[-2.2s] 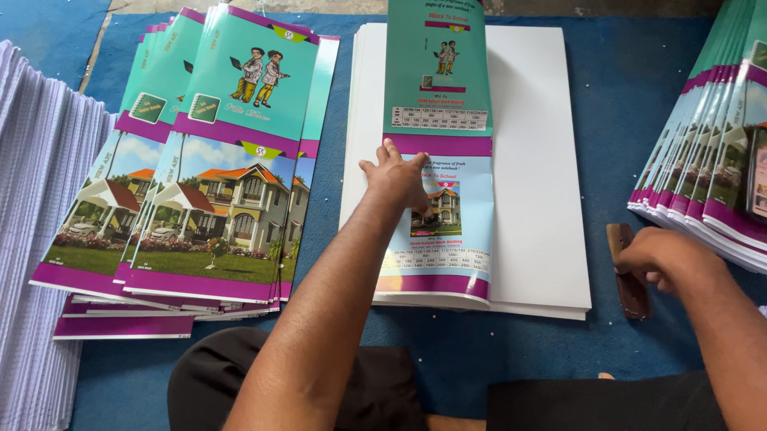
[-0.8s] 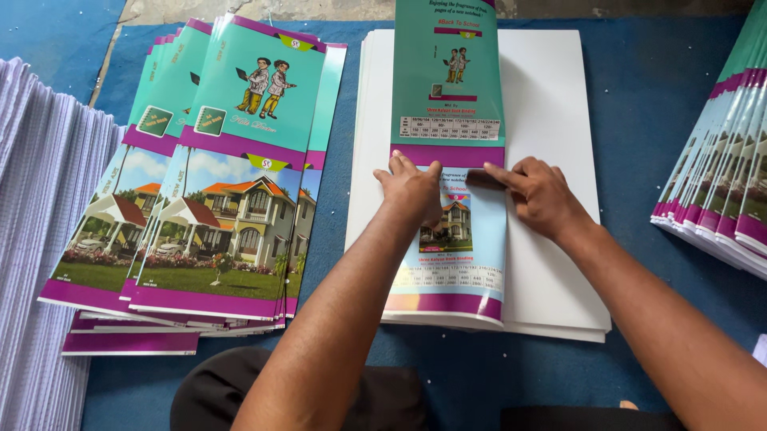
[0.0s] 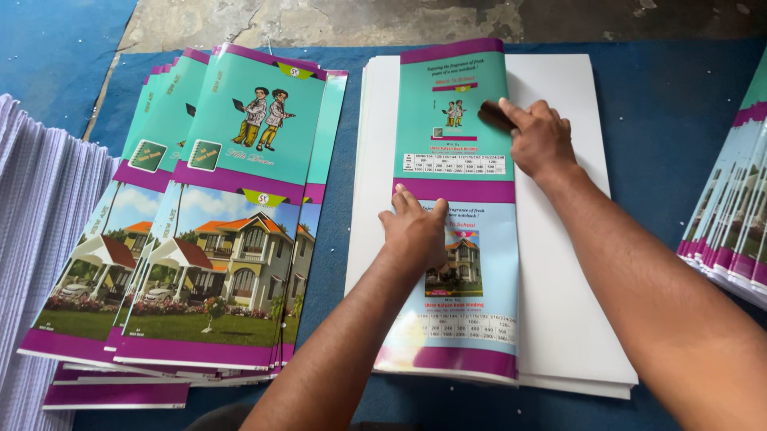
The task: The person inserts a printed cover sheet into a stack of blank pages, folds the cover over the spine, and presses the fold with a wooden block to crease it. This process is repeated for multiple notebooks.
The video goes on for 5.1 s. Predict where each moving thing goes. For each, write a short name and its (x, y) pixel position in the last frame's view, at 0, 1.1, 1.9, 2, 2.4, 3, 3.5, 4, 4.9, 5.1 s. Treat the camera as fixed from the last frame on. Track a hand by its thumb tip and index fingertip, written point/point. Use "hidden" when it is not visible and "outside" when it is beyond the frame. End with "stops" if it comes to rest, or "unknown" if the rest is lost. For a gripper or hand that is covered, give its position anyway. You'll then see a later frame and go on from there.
brown wooden block: (501, 120) (509, 65) (499, 144) (498, 154) (500, 191) (508, 252) (512, 322) (521, 363) (579, 288) (631, 269)
left hand: (440, 264)/(440, 206) (436, 266)/(437, 200) (441, 269)/(437, 199) (439, 266)/(437, 200) (435, 257)/(438, 199) (439, 263)/(438, 198) (439, 263)/(437, 199) (437, 257)/(433, 203) (536, 279)/(488, 222) (525, 286)/(489, 221)
right hand: (516, 132)/(502, 104) (516, 75)/(521, 50) (510, 155)/(493, 130) (510, 165)/(494, 139) (516, 196)/(494, 172) (530, 256)/(496, 233) (535, 317)/(500, 299) (542, 350)/(499, 341) (596, 296)/(571, 268) (643, 284)/(631, 250)

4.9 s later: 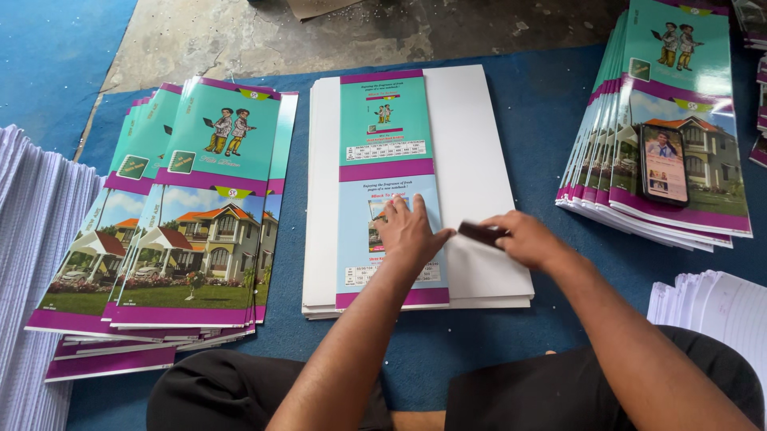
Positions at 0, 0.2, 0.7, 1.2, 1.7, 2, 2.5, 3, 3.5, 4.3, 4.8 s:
brown wooden block: (483, 235) (521, 218) (545, 216) (531, 229) stops
printed cover sheet with white reverse: (387, 176) (386, 175) (365, 169) (329, 161) (298, 136) (275, 149) (226, 174) (213, 185) (223, 186) stops
printed cover sheet with white reverse: (467, 177) (467, 177) (467, 177) (467, 177) (467, 177) (467, 177) (467, 177) (467, 177) (378, 182) (396, 178) (406, 174)
left hand: (453, 234)/(415, 195) (446, 240)/(415, 194) (411, 225)/(400, 191) (361, 205)/(351, 173) (293, 179)/(281, 147) (256, 174)/(240, 148) (165, 210)/(169, 180) (178, 235)/(151, 214) (224, 217)/(206, 199) (334, 218)/(323, 204) (364, 216)/(350, 199)
right hand: (498, 242)/(481, 225) (532, 230)/(524, 209) (545, 230)/(551, 217) (497, 230)/(519, 211) (497, 234)/(519, 218) (497, 235)/(520, 221) (499, 234)/(524, 221) (492, 229)/(517, 218) (495, 215)/(519, 196) (520, 200)/(524, 179) (525, 161)/(519, 144)

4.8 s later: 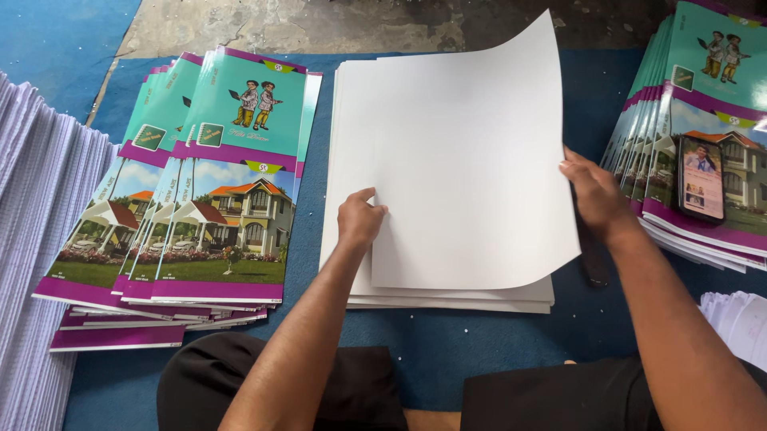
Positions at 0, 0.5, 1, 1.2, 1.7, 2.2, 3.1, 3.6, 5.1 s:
printed cover sheet with white reverse: (467, 168) (477, 164) (450, 145) (443, 145) (438, 145) (435, 150) (435, 154) (435, 155) (432, 163)
left hand: (384, 208)/(371, 189) (383, 208)/(379, 209) (389, 205)/(391, 198) (405, 184)/(396, 195) (401, 184)/(394, 194) (394, 192)/(378, 186) (393, 193)/(372, 184) (393, 193)/(373, 184) (395, 186)/(412, 160)
right hand: (566, 166)/(556, 148) (477, 195)/(476, 161) (421, 217)/(421, 184) (413, 220)/(413, 187) (437, 165)/(452, 132) (429, 174)/(446, 141) (426, 177)/(444, 143) (425, 178)/(442, 144) (434, 173)/(444, 136)

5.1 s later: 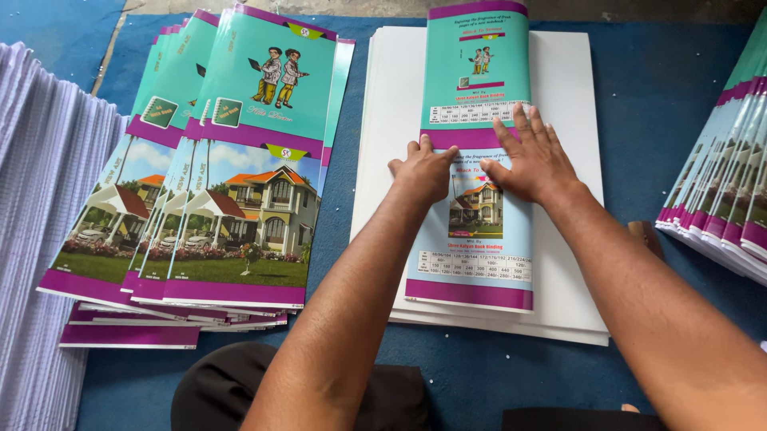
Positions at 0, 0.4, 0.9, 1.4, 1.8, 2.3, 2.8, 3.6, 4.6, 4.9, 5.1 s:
brown wooden block: (646, 241) (646, 241) (646, 241) (646, 241) (686, 273) (659, 260) (595, 181) (515, 162) (514, 46) (515, 16) (513, 5)
left hand: (436, 177)/(456, 146) (440, 176)/(453, 148) (460, 216)/(449, 152) (455, 216)/(444, 151) (454, 220)/(443, 155) (453, 219)/(452, 148) (450, 218)/(454, 154) (447, 218)/(452, 153) stops
right hand: (482, 164)/(496, 118) (478, 167)/(492, 124) (482, 171)/(498, 124) (597, 195)/(599, 175) (645, 248)/(657, 241) (641, 259)/(665, 229) (588, 190)/(584, 183) (523, 176)/(498, 154) (521, 74)/(512, 46) (523, 53)/(522, 19) (523, 43)/(522, 8)

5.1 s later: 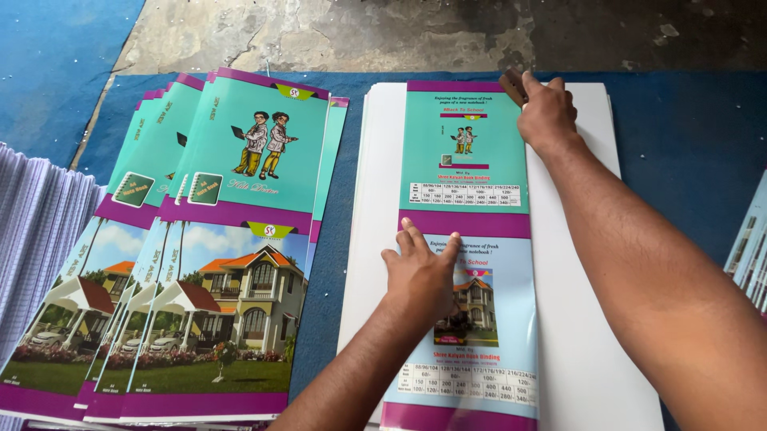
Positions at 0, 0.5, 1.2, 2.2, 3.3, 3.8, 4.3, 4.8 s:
brown wooden block: (516, 90) (513, 93) (505, 169) (511, 295) (537, 421) (583, 336) (675, 344) (665, 305)
printed cover sheet with white reverse: (465, 227) (464, 226) (464, 231) (465, 235) (478, 246) (473, 244) (462, 243) (400, 222)
left hand: (451, 310)/(457, 232) (449, 308)/(454, 231) (453, 309)/(455, 234) (453, 303)/(443, 229) (451, 277)/(443, 240) (551, 325)/(503, 266) (529, 320)/(501, 251) (445, 259)/(437, 235)
right hand: (531, 109)/(528, 73) (528, 109)/(522, 77) (531, 175)/(507, 153) (547, 305)/(508, 280) (574, 420)/(526, 406) (612, 364)/(589, 328) (682, 347)/(700, 317) (625, 332)/(649, 313)

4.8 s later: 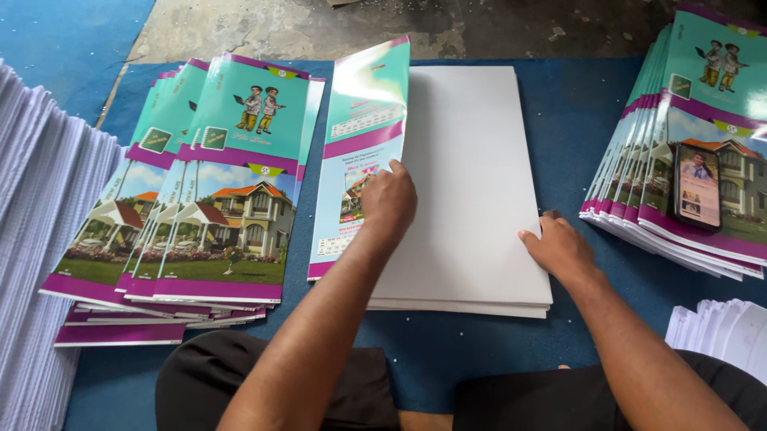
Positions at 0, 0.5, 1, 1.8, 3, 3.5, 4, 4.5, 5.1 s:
printed cover sheet with white reverse: (362, 151) (329, 128) (261, 146) (242, 168) stops
printed cover sheet with white reverse: (449, 177) (449, 177) (449, 177) (425, 175) (436, 174) (448, 173) (437, 171) (445, 152) (415, 151)
left hand: (396, 183)/(390, 168) (327, 150)/(320, 127) (218, 161)/(215, 128) (205, 204)/(191, 184) (336, 202)/(330, 206) (356, 204)/(346, 190) (364, 207)/(357, 190) (370, 211)/(370, 195) (394, 189)/(392, 197)
right hand: (524, 233)/(542, 224) (522, 234)/(545, 218) (521, 235)/(540, 227) (524, 229)/(547, 217) (542, 212)/(541, 196) (548, 202)/(554, 182) (493, 195)/(517, 166) (435, 207)/(433, 178) (399, 220)/(401, 196)

